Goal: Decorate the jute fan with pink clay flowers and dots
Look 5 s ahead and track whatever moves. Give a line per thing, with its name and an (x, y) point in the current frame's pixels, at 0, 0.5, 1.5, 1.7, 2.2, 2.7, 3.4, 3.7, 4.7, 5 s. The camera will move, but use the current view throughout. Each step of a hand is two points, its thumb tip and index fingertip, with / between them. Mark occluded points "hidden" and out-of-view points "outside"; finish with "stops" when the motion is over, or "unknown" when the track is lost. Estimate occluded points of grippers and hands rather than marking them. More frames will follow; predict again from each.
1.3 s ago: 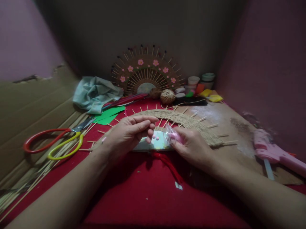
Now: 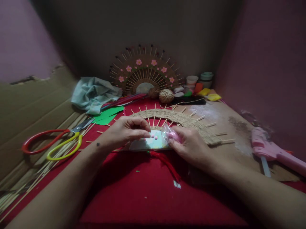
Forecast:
small pink clay ball: (150, 134) (150, 139) (150, 140) (149, 143) stops
left hand: (152, 135)/(149, 135) (150, 140)/(149, 141) (150, 139)/(150, 139) (150, 136)/(149, 137) (161, 137)/(165, 134) (165, 142)/(168, 139) (155, 128)/(151, 133) (162, 135)/(163, 135) (152, 127)/(151, 128) (155, 134)/(151, 133)
right hand: (170, 138)/(177, 143) (170, 138)/(177, 144) (170, 139)/(177, 143) (170, 139)/(177, 143) (168, 140)/(170, 144) (164, 142)/(164, 142) (168, 137)/(173, 144) stops

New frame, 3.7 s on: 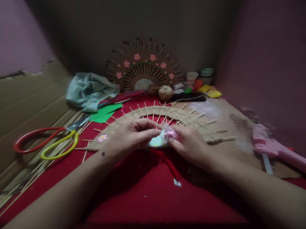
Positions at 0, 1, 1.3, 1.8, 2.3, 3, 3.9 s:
plastic bag of pink clay: (170, 134) (170, 134) (170, 135) (170, 135) (170, 135) (170, 135) (174, 129)
small pink clay ball: hidden (151, 122) (151, 126) (146, 119) (147, 119) (145, 120) (143, 139)
left hand: (161, 133)/(162, 132) (151, 124)/(150, 125) (155, 132)/(149, 131) (147, 118)/(142, 126) (150, 121)/(157, 115) (145, 115)/(148, 120) (145, 116)/(151, 110)
right hand: (167, 135)/(170, 141) (167, 136)/(172, 142) (167, 137)/(171, 142) (167, 137)/(173, 143) (167, 137)/(172, 142) (167, 137)/(172, 142) (171, 131)/(178, 139)

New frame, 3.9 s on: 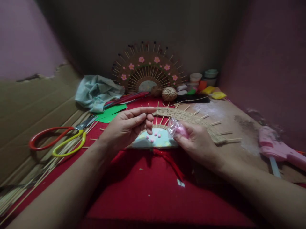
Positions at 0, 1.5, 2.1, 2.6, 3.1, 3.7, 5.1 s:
plastic bag of pink clay: (178, 130) hidden (211, 110) stops
left hand: (150, 117)/(156, 111) (96, 94)/(97, 93) (105, 104)/(105, 106) (112, 119)/(115, 118) (113, 123)/(117, 123) (117, 127)/(120, 127) (118, 128)/(122, 131)

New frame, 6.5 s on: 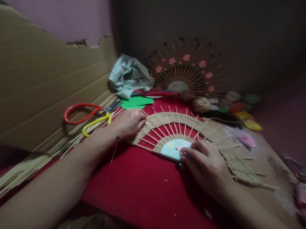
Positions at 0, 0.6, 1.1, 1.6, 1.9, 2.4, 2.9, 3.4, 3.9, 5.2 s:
small pink clay ball: (189, 152) (189, 152) (189, 152) (189, 152) (189, 152) (189, 152) (189, 152) (189, 151) (159, 120) (149, 122)
small pink clay ball: (182, 153) (161, 125) (147, 123) stops
left hand: (146, 121)/(145, 124) (141, 117)/(139, 121) (140, 117)/(137, 121) (139, 116)/(137, 120) (139, 117)/(137, 120) (142, 122)/(143, 125) (142, 126)/(142, 130) unknown
right hand: (185, 154)/(182, 152) (164, 125)/(161, 128) (149, 122)/(146, 125) (149, 122)/(144, 124) (153, 123)/(147, 126) (156, 123)/(147, 127) (185, 122)/(177, 125) (191, 150)/(191, 153) (162, 121)/(159, 122) (153, 121)/(146, 122)

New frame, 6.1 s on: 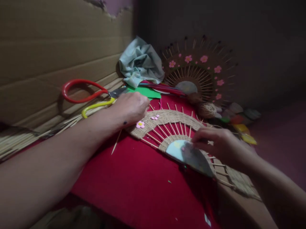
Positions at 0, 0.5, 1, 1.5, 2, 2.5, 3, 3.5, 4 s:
small pink clay ball: (187, 150) (187, 150) (187, 150) (187, 150) (187, 150) (187, 150) (187, 150) (183, 145) (166, 116)
small pink clay ball: (192, 141) (152, 113) (153, 113) (152, 114) (152, 113) stops
right hand: (193, 141)/(192, 144) (153, 112)/(151, 113) (156, 112)/(152, 114) (153, 113)/(155, 114) (153, 112)/(155, 115) (155, 115)/(152, 115) (155, 111)/(151, 113) (185, 147)/(183, 147) (166, 118)/(165, 119)

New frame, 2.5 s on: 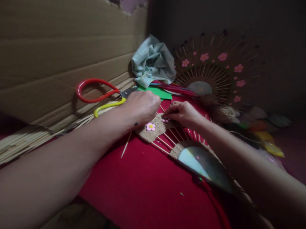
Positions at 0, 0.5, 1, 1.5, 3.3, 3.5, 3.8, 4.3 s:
jute fan with light blue center: (196, 137) (196, 137) (196, 137) (196, 137) (194, 136) (196, 135) (208, 132) (218, 140)
small pink clay ball: (197, 157) (197, 157) (198, 153) (179, 120) (190, 112) stops
left hand: (156, 106)/(152, 108) (156, 106)/(152, 108) (158, 107)/(152, 110) (158, 106)/(152, 110) (155, 91)/(154, 94) unknown
right hand: (166, 117)/(162, 117) (167, 113)/(163, 115) (201, 155)/(198, 156) (180, 122)/(178, 123) (163, 110)/(164, 111) (164, 106)/(167, 108) (173, 96)/(176, 102) (186, 97)/(181, 101)

